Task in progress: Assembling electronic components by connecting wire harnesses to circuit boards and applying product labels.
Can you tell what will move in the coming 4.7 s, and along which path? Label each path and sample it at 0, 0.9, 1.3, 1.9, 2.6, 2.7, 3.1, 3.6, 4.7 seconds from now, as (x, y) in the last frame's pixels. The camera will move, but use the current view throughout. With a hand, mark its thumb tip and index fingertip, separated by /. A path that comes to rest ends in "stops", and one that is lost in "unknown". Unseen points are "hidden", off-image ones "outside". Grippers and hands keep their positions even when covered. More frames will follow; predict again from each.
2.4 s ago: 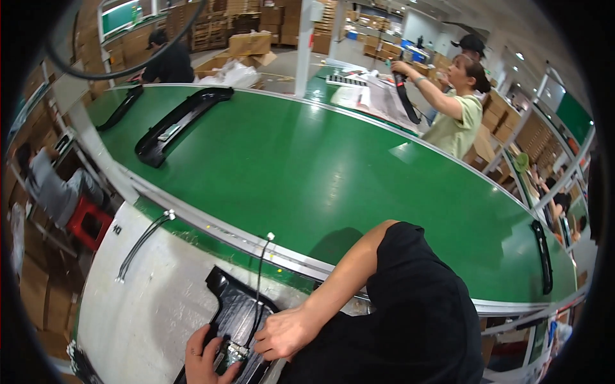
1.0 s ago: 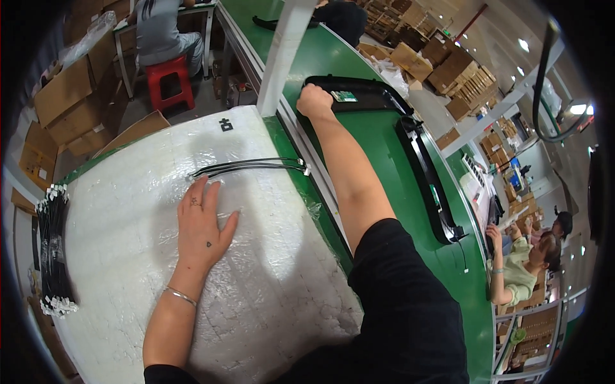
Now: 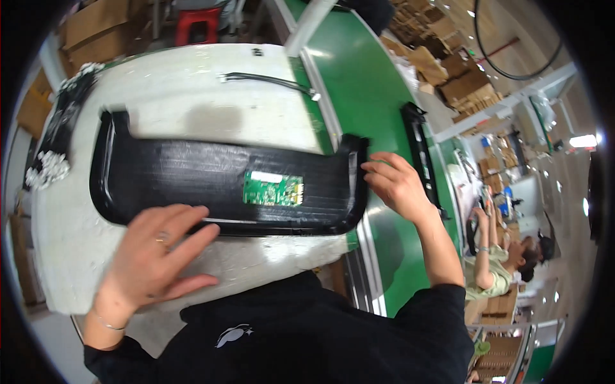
black plastic housing with circuit board: (231, 184) (216, 226) (237, 243) (249, 239) (245, 235) (245, 224) (259, 218) (433, 144) (379, 80)
black cable with white connectors: (271, 79) (255, 70) (284, 169) (339, 184) (338, 183) (340, 182) (341, 187) (439, 163) hidden
black cable with white connectors: (271, 81) (271, 81) (271, 81) (271, 81) (271, 81) (271, 81) (271, 81) hidden (256, 86)
left hand: (212, 269)/(211, 229) (218, 280)/(220, 259) (272, 172)/(268, 185) (279, 207)/(274, 201) (251, 210)/(259, 183) (247, 211)/(257, 182) (243, 218)/(250, 190) (252, 102)/(268, 63) (215, 93)/(211, 76)
right hand: (379, 187)/(375, 180) (248, 73)/(247, 71) (298, 171)/(298, 165) (305, 215)/(311, 212) (302, 217)/(304, 213) (300, 218)/(302, 213) (297, 252)/(299, 244) (401, 180)/(412, 177) (297, 78)/(293, 72)

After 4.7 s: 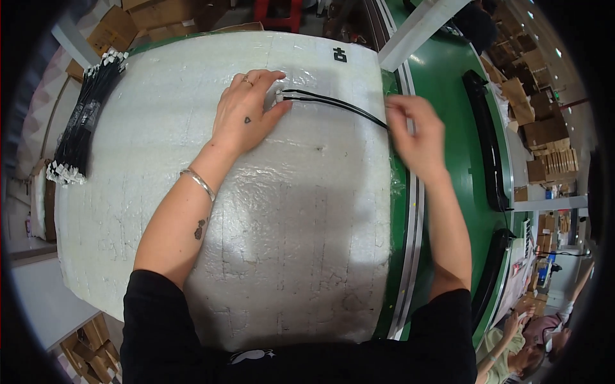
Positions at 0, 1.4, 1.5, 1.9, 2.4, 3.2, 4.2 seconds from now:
black cable with white connectors: (338, 106) (361, 155) (365, 157) (365, 167) (343, 168) (334, 169) (336, 169)
left hand: (280, 102)/(277, 76) (292, 101)/(295, 99) (300, 105)/(302, 101) (297, 113)/(305, 107) (265, 60)/(262, 21) (265, 60)/(272, 53) (282, 79)/(293, 91)
right hand: (397, 110)/(395, 99) (301, 116)/(303, 114) (309, 117)/(310, 115) (305, 127)/(306, 123) (284, 137)/(289, 135) (278, 135)/(286, 136) (283, 136)/(286, 136)

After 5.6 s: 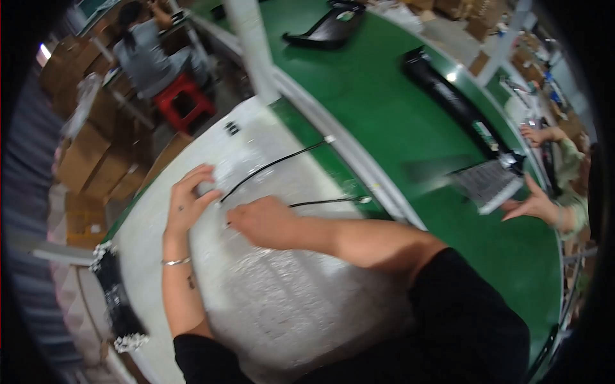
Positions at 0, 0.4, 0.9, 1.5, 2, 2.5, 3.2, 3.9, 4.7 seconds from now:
black plastic housing with circuit board: (329, 29) (329, 29) (329, 29) (329, 29) (329, 29) (360, 38) (325, 231) (295, 341) (299, 360)
black cable with white connectors: (298, 204) (297, 201) (516, 273) (484, 379) (325, 252) (368, 63) (387, 359) (370, 324) (389, 296)
sheet of black labels: (488, 184) (488, 184) (447, 200) (400, 162) (238, 165) (189, 164) (176, 288) stops
left hand: (217, 192)/(210, 181) (208, 167)/(202, 159) (187, 165)/(186, 161) (191, 152)/(230, 151) (228, 181)/(203, 127) (162, 184)/(152, 150) (279, 264)/(288, 246) (193, 364)/(177, 349) (337, 327)/(329, 323)
right hand: (236, 226)/(239, 221) (244, 232)/(245, 225) (470, 178)/(480, 173) (439, 195)/(446, 174) (377, 116)/(366, 109) (366, 62)/(372, 56) (379, 302)/(366, 286) (353, 305)/(358, 298) (349, 320)/(347, 319)

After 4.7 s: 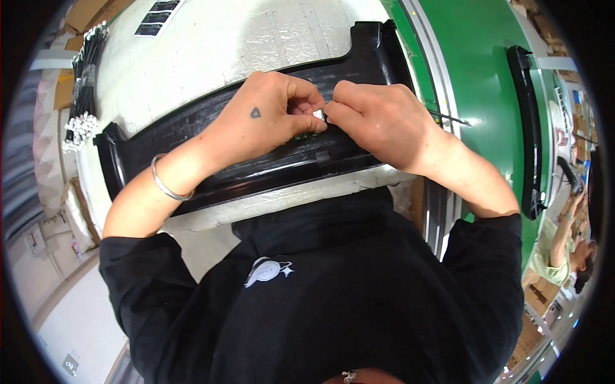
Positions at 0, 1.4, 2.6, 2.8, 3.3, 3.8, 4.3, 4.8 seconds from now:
black plastic housing with circuit board: (255, 158) (240, 146) (192, 71) stops
black cable with white connectors: (399, 112) (37, 241) stops
sheet of black labels: (159, 16) (159, 16) outside outside outside outside outside outside
sheet of black labels: hidden hidden hidden hidden hidden (127, 0) (175, 24) (175, 24)
left hand: (321, 126)/(313, 118) (262, 207)/(270, 186) (168, 6)/(150, 3) (170, 20)/(154, 18) unknown
right hand: (341, 119)/(340, 113) (283, 82)/(290, 68) (187, 199)/(181, 206) (207, 152)/(196, 161) outside outside outside unknown

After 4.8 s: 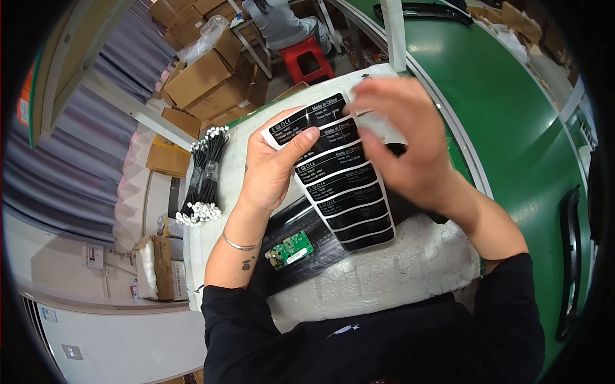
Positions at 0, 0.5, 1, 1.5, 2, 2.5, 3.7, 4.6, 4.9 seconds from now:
black plastic housing with circuit board: (322, 235) (322, 235) (322, 235) (322, 235) (322, 235) (351, 217) (337, 188) (349, 181) (350, 184)
sheet of black labels: (336, 173) (372, 180) (368, 177) (375, 172) (321, 115) (305, 130) stops
black product label: (309, 115) (327, 137) (331, 137) (339, 129) (356, 172) (389, 145) (381, 141) (400, 168) (400, 175)
left hand: (315, 131)/(314, 108) (330, 142)/(335, 123) (340, 137)/(344, 114) (336, 131)/(343, 113) (259, 105)/(263, 106) (330, 195)/(323, 176) (345, 147)/(340, 148) (369, 174)/(356, 171) (368, 179)/(356, 178)
right hand: (360, 132)/(354, 110) (357, 124)/(352, 105) (356, 120)/(353, 101) (357, 124)/(353, 113) (383, 169)/(387, 163) (412, 141)/(407, 130) (418, 128)/(418, 123) (426, 156)/(435, 143) (427, 161)/(436, 152)

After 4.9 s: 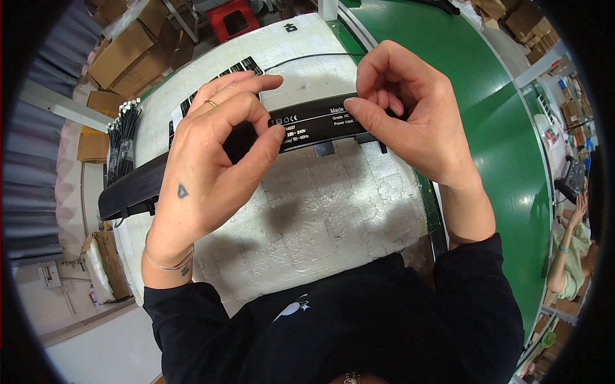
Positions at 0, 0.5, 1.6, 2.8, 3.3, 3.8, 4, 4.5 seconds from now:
black plastic housing with circuit board: (250, 142) (253, 148) (258, 154) (235, 143) (240, 125) (337, 88) (456, 85) (519, 170)
black cable with white connectors: (120, 222) (120, 222) (120, 222) (120, 222) (124, 187) (328, 98) (427, 83) (524, 88)
black product label: (315, 124) (316, 131) (318, 141) (312, 114) (294, 84) hidden hidden hidden
left hand: (274, 132)/(256, 133) (275, 142)/(257, 143) (275, 149)/(257, 148) (273, 130)/(276, 119) (257, 119)/(280, 96) (195, 119)/(186, 89) (235, 153)/(240, 129) (349, 148)/(355, 124)
right hand: (353, 106)/(365, 95) (356, 116)/(370, 103) (361, 123)/(370, 109) (365, 101)/(347, 97) (342, 97)/(323, 74) (423, 67)/(423, 60) (513, 136)/(514, 141) (528, 161)/(532, 155)

